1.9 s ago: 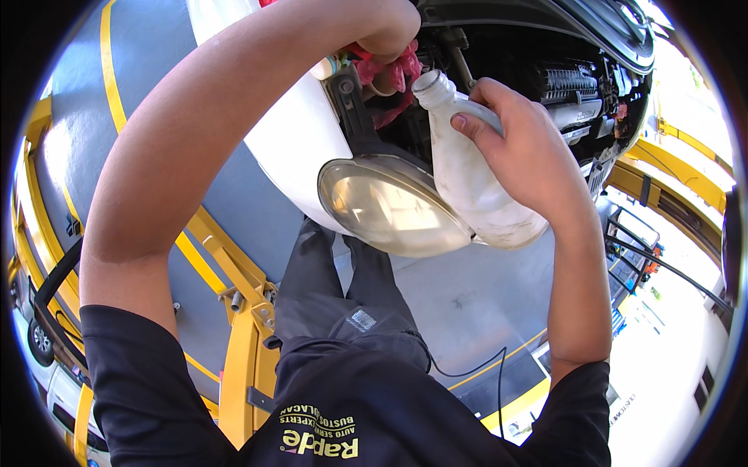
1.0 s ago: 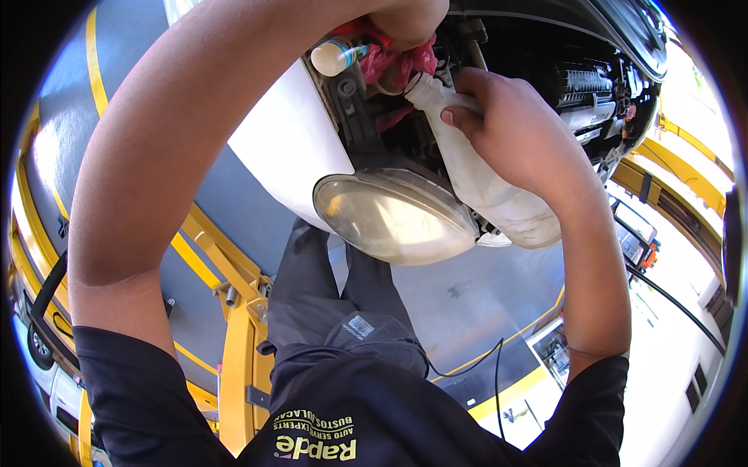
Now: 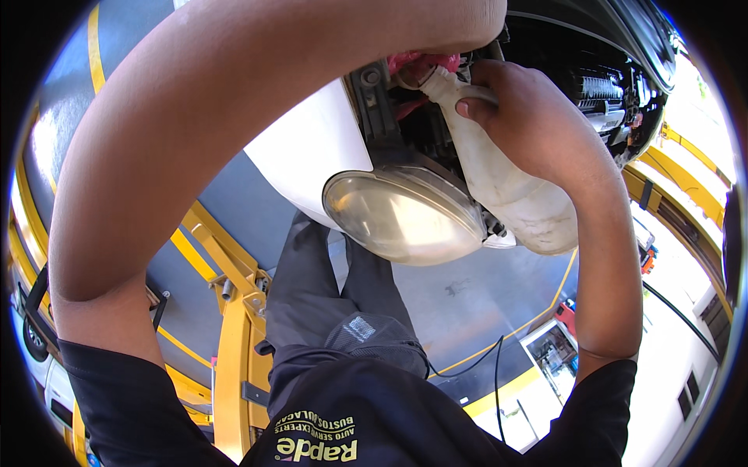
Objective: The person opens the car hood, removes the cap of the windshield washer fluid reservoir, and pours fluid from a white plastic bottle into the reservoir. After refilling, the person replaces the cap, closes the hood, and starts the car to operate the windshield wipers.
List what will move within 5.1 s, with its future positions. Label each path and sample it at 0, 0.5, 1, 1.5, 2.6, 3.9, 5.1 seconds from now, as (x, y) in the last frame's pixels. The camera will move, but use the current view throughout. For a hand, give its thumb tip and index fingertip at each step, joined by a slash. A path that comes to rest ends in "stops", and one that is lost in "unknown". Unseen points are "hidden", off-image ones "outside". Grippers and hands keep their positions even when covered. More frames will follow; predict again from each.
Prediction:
white plastic jug: (503, 173) (507, 174) (506, 175) (505, 174) (593, 157) (596, 143) (596, 134)
small bottle with red and blue label: (369, 33) (371, 26) (373, 20) (376, 19) (347, 16) hidden hidden
crumpled pink plastic bag: (421, 62) (418, 49) (422, 48) (419, 50) (438, 45) (440, 43) (446, 42)
left hand: (422, 57)/(423, 45) (420, 37)/(433, 28) (415, 22)/(419, 17) (410, 19)/(407, 15) (439, 15)/(432, 4) (418, 2)/outside (423, 7)/(437, 1)
right hand: (468, 103)/(479, 87) (472, 106)/(486, 93) (470, 108)/(483, 91) (470, 104)/(483, 86) (494, 122)/(497, 116) (511, 110)/(509, 95) (505, 107)/(512, 92)

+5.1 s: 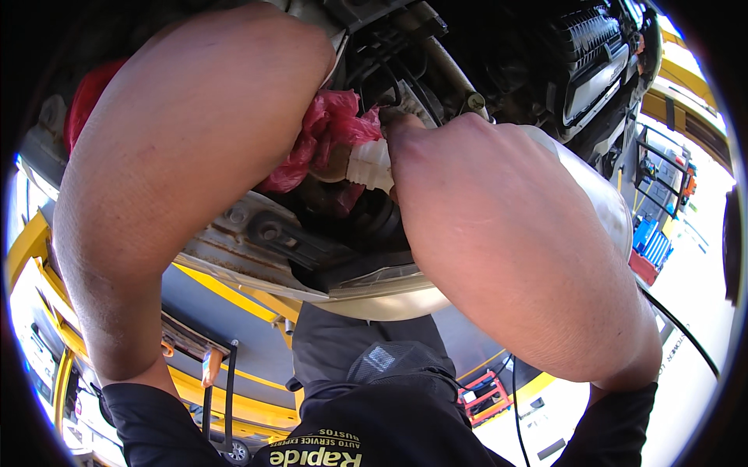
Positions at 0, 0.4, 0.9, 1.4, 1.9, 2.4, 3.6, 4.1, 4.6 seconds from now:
white plastic jug: (579, 181) (552, 154) (618, 203) (603, 269) (575, 343) (528, 355) (521, 331) (547, 324) (570, 320)
small bottle with red and blue label: hidden hidden hidden hidden hidden (200, 189) (197, 161) (217, 402) (380, 356)
red rag: (89, 99) (93, 91) (91, 83) (96, 97) (96, 98) (91, 88) hidden (208, 420) (379, 369)
crumpled pink plastic bag: (321, 134) (324, 129) (335, 123) (327, 130) (323, 136) (316, 139) (309, 134) hidden hidden
left hand: (267, 111)/(281, 85) (266, 105)/(279, 81) (282, 100)/(296, 72) (269, 110)/(279, 90) (267, 115)/(271, 90) (258, 119)/(260, 86) (259, 118)/(255, 84) outside/(130, 399) (376, 345)/(374, 342)
right hand: (424, 195)/(432, 161) (441, 207)/(460, 173) (594, 268)/(615, 194) (680, 282)/(681, 230) (617, 337)/(616, 302) (541, 388)/(566, 372) (545, 358)/(552, 341) (585, 329)/(588, 315) (610, 336)/(610, 327)

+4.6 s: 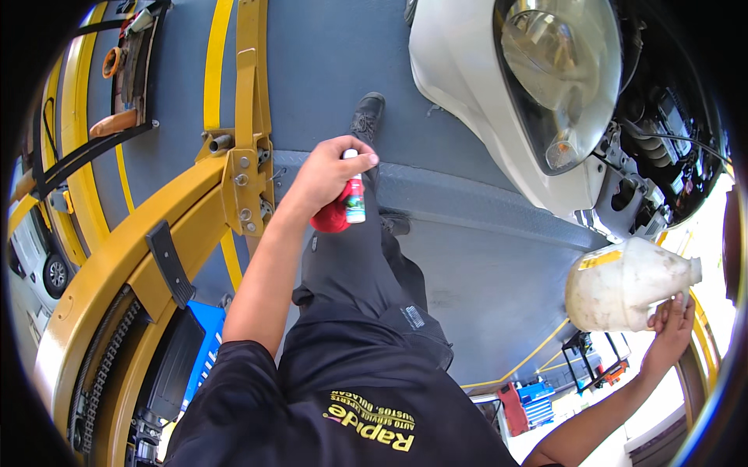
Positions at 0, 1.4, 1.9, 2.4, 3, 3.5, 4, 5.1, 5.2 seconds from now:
white plastic jug: (625, 285) (550, 223) (529, 209) (536, 206) (527, 207) (520, 237) (507, 240) (656, 220) (663, 191)
small bottle with red and blue label: (354, 190) (283, 302) (284, 298) (297, 298) (340, 326) (342, 334) (342, 335) (458, 133) (480, 39)
red rag: (331, 215) (277, 315) (277, 310) (294, 309) (339, 337) (342, 345) (341, 346) (427, 161) (441, 43)
left hand: (374, 158)/(368, 160) (286, 287)/(285, 284) (287, 284)/(285, 284) (299, 286)/(298, 286) (338, 315)/(336, 315) (340, 324)/(338, 323) (340, 325)/(338, 325) (500, 97)/(474, 97) (519, 18)/(495, 15)
right hand: (680, 291)/(673, 290) (597, 222)/(602, 228) (567, 197)/(576, 202) (567, 193)/(580, 191) (550, 206)/(563, 200) (538, 232)/(547, 234) (528, 241)/(537, 242) (672, 202)/(671, 204) (677, 176)/(677, 175)

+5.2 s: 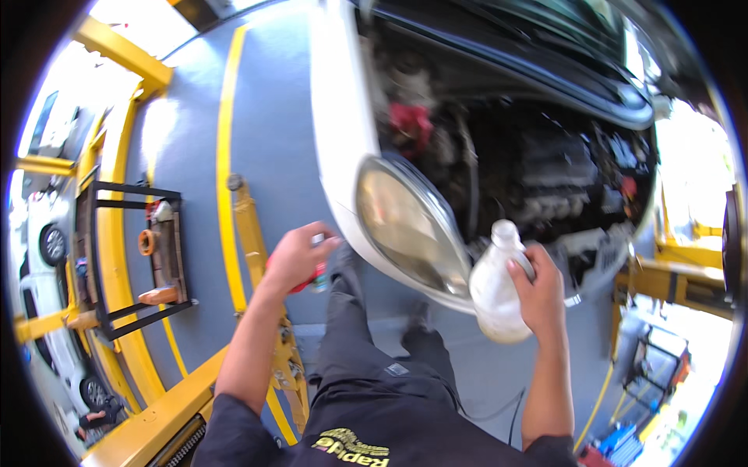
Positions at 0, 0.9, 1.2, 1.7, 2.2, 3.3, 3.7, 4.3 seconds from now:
white plastic jug: (500, 287) (439, 162) (424, 154) (412, 124) (429, 129) (428, 130) (429, 125) (432, 120)
small bottle with red and blue label: (319, 267) (364, 110) (336, 105) (329, 85) (320, 85) (318, 83) (317, 83) (311, 83)
red rag: (298, 281) (326, 98) (325, 112) (336, 89) (327, 92) (327, 92) (326, 91) (320, 92)
left hand: (337, 241)/(332, 239) (379, 106)/(383, 99) (358, 94)/(364, 89) (332, 76)/(339, 80) (316, 81)/(323, 79) (313, 74)/(320, 77) (312, 72)/(320, 74) (301, 73)/(316, 70)
right hand: (514, 266)/(522, 261) (441, 133)/(454, 131) (425, 131)/(437, 132) (413, 126)/(422, 121) (415, 135)/(424, 127) (418, 135)/(427, 127) (416, 131)/(425, 122) (416, 125)/(425, 115)

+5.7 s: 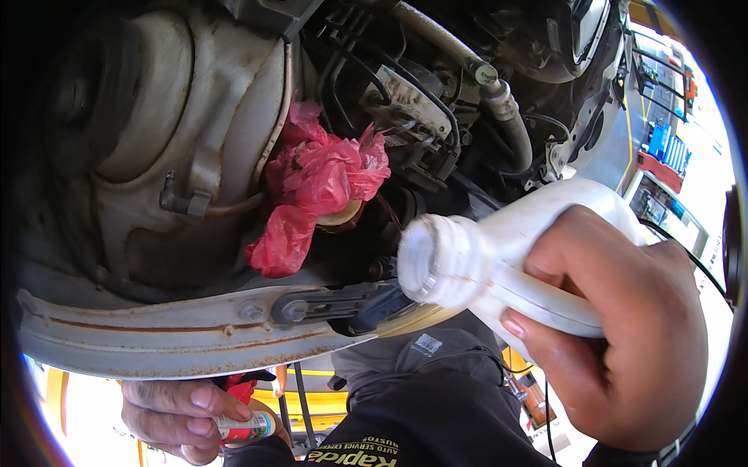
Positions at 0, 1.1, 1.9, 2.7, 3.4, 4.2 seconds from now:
white plastic jug: (526, 248) (518, 320) (504, 335) (491, 393) (430, 447) outside
small bottle with red and blue label: (236, 427) (163, 401) (232, 220) (488, 412) (441, 437) (367, 452)
red rag: (240, 391) (172, 436) (174, 260) (457, 444) (435, 446) (375, 453)
crumpled pink plastic bag: (316, 184) (316, 184) (287, 140) (363, 217) stops
left hand: (191, 425)/(186, 418) (122, 299)/(109, 261) (297, 154)/(256, 125) (522, 402)/(498, 393) (455, 436)/(453, 428) (370, 453)/(372, 449)
right hand: (531, 321)/(556, 301) (532, 365)/(542, 347) (496, 358)/(502, 346) (494, 401)/(495, 389) (440, 452)/(443, 440) outside

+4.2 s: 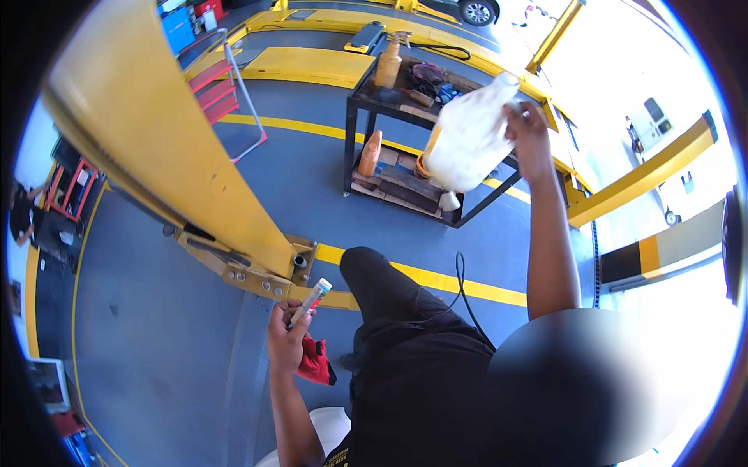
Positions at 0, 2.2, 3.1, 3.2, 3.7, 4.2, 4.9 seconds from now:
red rag: (313, 361) (312, 312) outside outside outside outside outside
left hand: (306, 314)/(298, 304) (431, 457)/(430, 450) outside outside outside outside outside
right hand: (503, 106)/(506, 111) (297, 315)/(287, 320) outside outside outside outside outside

